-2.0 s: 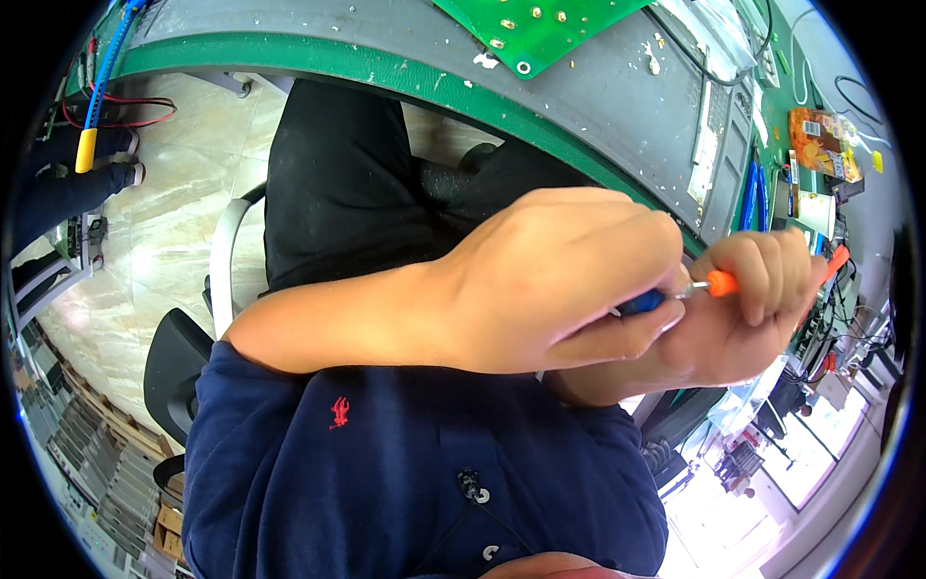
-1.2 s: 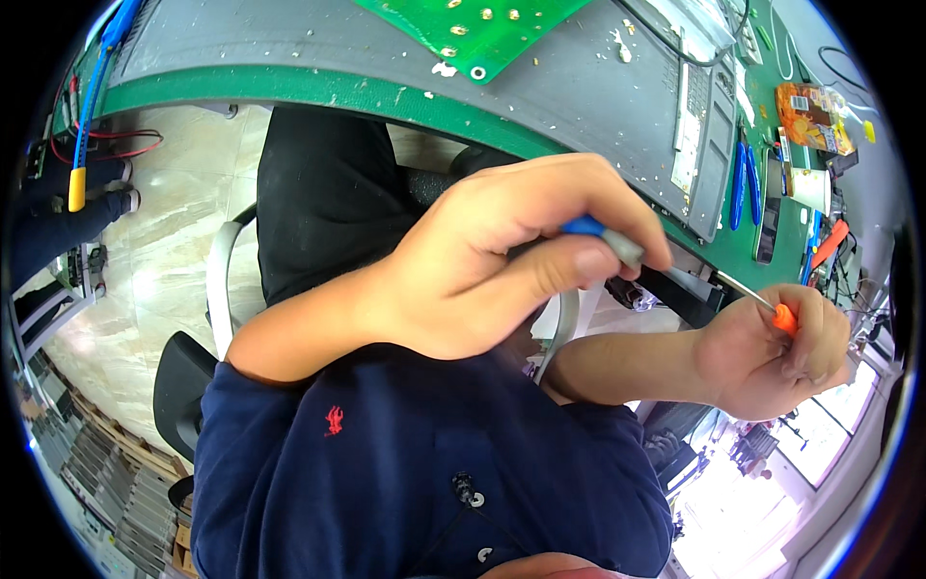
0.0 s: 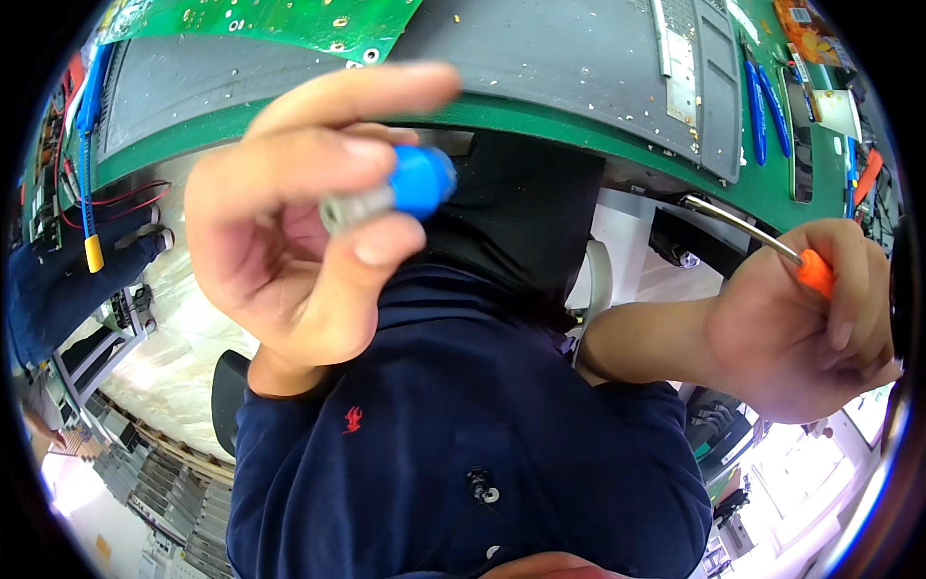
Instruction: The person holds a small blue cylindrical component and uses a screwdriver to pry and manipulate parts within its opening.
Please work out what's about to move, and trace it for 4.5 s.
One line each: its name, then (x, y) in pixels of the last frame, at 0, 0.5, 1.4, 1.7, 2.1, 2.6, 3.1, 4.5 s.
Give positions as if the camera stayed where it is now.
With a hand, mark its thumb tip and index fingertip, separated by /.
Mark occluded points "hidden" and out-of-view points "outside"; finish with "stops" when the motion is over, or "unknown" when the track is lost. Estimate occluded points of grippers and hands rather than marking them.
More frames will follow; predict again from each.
small blue cylindrical component with gray nozzle: (399, 187) (429, 165) (385, 149) (405, 141) (432, 165) (435, 181) (393, 227) (373, 251)
orange double-ended screwdriver: (845, 295) (863, 249) (814, 204) (872, 274) (767, 337) (726, 320) (677, 346) (648, 236)
left hand: (393, 256)/(362, 129) (335, 144)/(419, 97) (309, 113)/(407, 86) (323, 124)/(410, 87) (359, 132)/(443, 114) (363, 137)/(441, 134) (321, 174)/(364, 187) (406, 279)/(391, 256)
right hand: (884, 357)/(854, 382) (896, 283)/(865, 212) unknown

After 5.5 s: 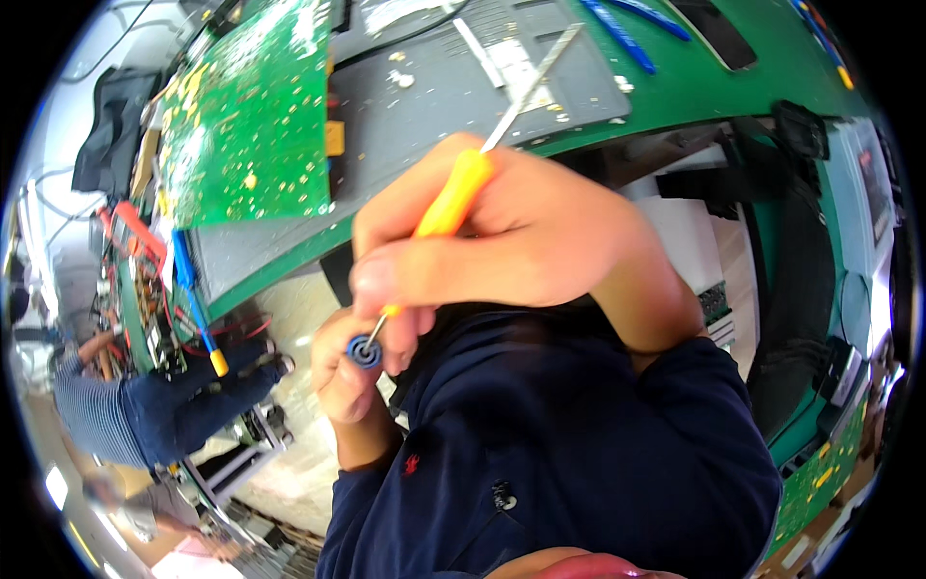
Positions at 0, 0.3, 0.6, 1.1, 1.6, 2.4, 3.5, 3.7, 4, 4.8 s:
small blue cylindrical component with gray nozzle: (363, 352) (386, 340) (391, 336) (387, 303) (371, 326) (406, 316) (435, 275) (440, 276) (447, 277) (470, 277)
orange double-ended screwdriver: (443, 220) (484, 218) (475, 237) (487, 225) (412, 276) (459, 213) (469, 170) (467, 155) (476, 152) (524, 145)
left hand: (347, 367)/(393, 342) (352, 354)/(424, 346) (368, 351)/(437, 330) (379, 316)/(415, 321) (309, 328)/(417, 331) (369, 292)/(423, 312) (394, 241)/(437, 289) (414, 247)/(451, 277) (475, 267)/(466, 281) (495, 299)/(496, 282)
right hand: (368, 275)/(398, 318) (424, 255)/(414, 306) (416, 276)/(399, 318) (411, 263)/(410, 290) (424, 258)/(379, 298) (447, 110)/(423, 233) (424, 116)/(426, 166) (423, 104)/(418, 130) (439, 82)/(424, 66) outside/(613, 80)

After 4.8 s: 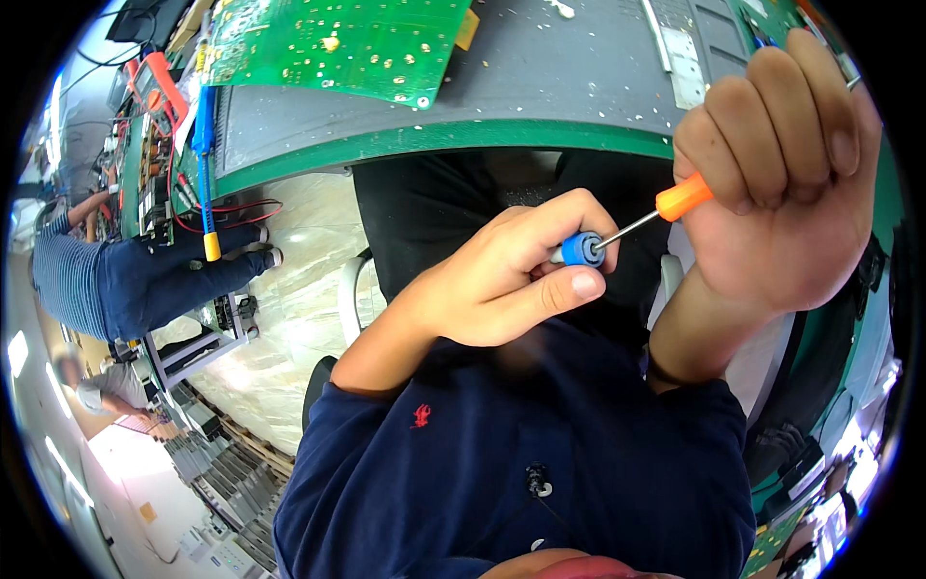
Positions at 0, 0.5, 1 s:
small blue cylindrical component with gray nozzle: (579, 250) (579, 272) (582, 256)
orange double-ended screwdriver: (738, 162) (722, 184) (728, 186)

